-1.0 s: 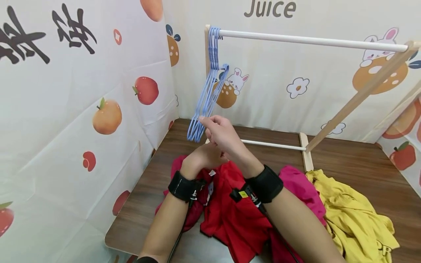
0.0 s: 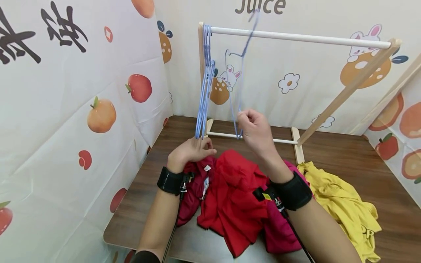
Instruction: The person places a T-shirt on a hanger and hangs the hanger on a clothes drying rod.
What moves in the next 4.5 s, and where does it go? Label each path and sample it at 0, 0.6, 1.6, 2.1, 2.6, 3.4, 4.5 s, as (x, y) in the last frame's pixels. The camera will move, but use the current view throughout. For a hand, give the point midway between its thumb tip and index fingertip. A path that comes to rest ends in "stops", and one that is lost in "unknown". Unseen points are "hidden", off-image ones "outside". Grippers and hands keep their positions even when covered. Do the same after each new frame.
blue wire hanger: (238, 84) (272, 94) (268, 145) (258, 161) (272, 165) (295, 169) (299, 168)
dark red printed T-shirt: (195, 188) (195, 188) (189, 186) (191, 185) (195, 180) (211, 175) (194, 161)
left hand: (212, 152) (196, 150) (187, 156) (184, 155) (193, 144) (224, 136) (245, 128)
right hand: (240, 120) (286, 139) (300, 191) (306, 199) (330, 205) (362, 213) (363, 212)

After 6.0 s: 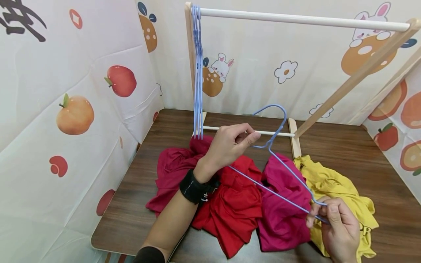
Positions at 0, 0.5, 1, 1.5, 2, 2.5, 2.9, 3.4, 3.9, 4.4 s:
blue wire hanger: (271, 164) (269, 162) (256, 140) (241, 130) (227, 123) (213, 118) (208, 118) (207, 119) (203, 120) (203, 122)
dark red printed T-shirt: (175, 172) (173, 170) (170, 167) (165, 164) (190, 173) (202, 175) (209, 173) (216, 171) (222, 170) (226, 174)
left hand: (257, 138) (256, 144) (239, 126) (222, 116) (207, 109) (191, 107) (186, 106) (186, 109) (185, 113) (180, 116)
right hand: (329, 210) (339, 205) (241, 184) (206, 183) (212, 194) (237, 176) (255, 170) (268, 170) (277, 163) (285, 174)

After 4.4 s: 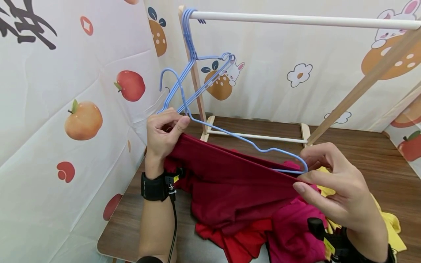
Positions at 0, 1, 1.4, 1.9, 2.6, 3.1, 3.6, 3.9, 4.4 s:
blue wire hanger: (210, 130) (214, 135) (216, 136) (215, 138) (224, 140) (235, 137) (251, 135) (261, 132) (269, 130)
dark red printed T-shirt: (234, 186) (244, 188) (243, 187) (237, 194) (234, 198) (243, 195) (249, 194) (254, 193) (258, 192)
left hand: (187, 122) (203, 134) (208, 136) (206, 136) (216, 138) (214, 135) (204, 130) (194, 128) (189, 124)
right hand: (300, 189) (312, 182) (302, 181) (276, 182) (266, 177) (279, 169) (304, 171) (316, 170) (327, 172)

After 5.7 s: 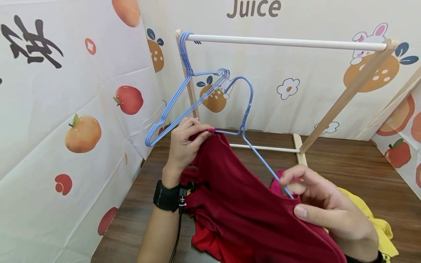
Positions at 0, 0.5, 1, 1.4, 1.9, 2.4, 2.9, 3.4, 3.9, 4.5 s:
blue wire hanger: (245, 140) (262, 119) (244, 89) (237, 72) (227, 83) (223, 87) stops
dark red printed T-shirt: (243, 206) (240, 190) (221, 168) (210, 160) (206, 166) (201, 170) (209, 159) stops
blue wire hanger: hidden hidden hidden hidden hidden hidden hidden hidden (183, 96) (185, 78)
left hand: (212, 130) (208, 126) (196, 124) (187, 122) (175, 124) (154, 123) (132, 122) (109, 127) (111, 126) (118, 126)
right hand: (292, 198) (287, 177) (252, 146) (231, 118) (217, 116) (205, 123) (165, 148) (150, 137) (151, 137) (167, 159)

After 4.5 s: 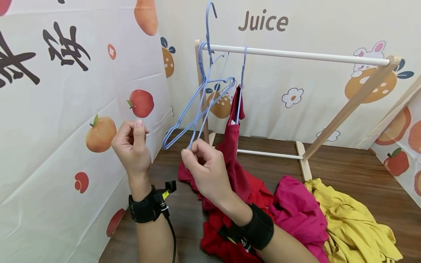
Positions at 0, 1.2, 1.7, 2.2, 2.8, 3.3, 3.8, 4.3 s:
dark red printed T-shirt: (230, 157) (230, 157) (230, 157) (230, 157) (225, 137) (221, 140) stops
blue wire hanger: (208, 84) hidden hidden (325, 140) (334, 136) (336, 135) (336, 134) (335, 138)
bright red T-shirt: (227, 223) (227, 223) (227, 223) (227, 223) (227, 223) (261, 214) (262, 211) (265, 207)
left hand: (140, 127) (219, 146) (289, 186) (256, 177) (230, 177) (242, 200) (230, 186) (236, 163)

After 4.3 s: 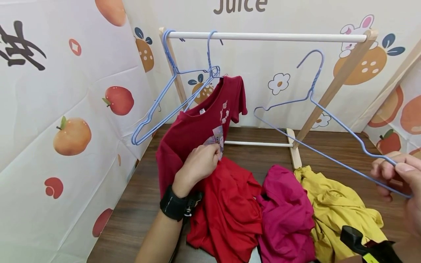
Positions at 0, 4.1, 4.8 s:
blue wire hanger: (317, 126) (279, 154) (270, 156)
left hand: (217, 157) (227, 149) (225, 149)
right hand: (395, 171) (410, 172) (412, 167)

